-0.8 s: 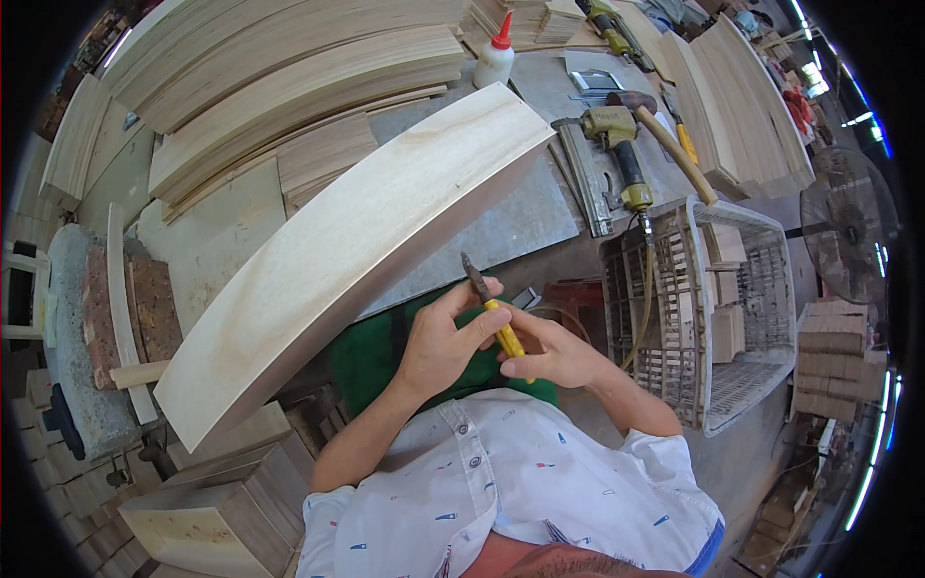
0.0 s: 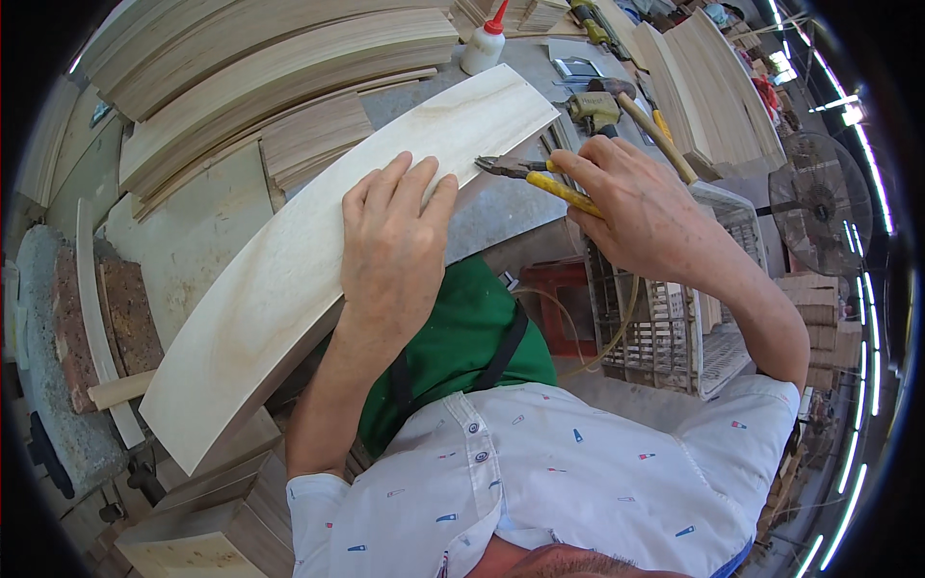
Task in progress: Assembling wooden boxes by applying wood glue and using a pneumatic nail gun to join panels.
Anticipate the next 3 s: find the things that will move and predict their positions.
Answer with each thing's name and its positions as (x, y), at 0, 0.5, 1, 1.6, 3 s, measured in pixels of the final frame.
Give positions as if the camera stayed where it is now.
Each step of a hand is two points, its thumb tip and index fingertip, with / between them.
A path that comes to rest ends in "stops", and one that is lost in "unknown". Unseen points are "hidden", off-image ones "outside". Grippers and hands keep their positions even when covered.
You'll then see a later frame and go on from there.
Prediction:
right hand: (583, 204)/(576, 168) (580, 203)/(563, 181) (576, 223)/(563, 174) (570, 205)/(556, 170) (570, 197)/(544, 151)

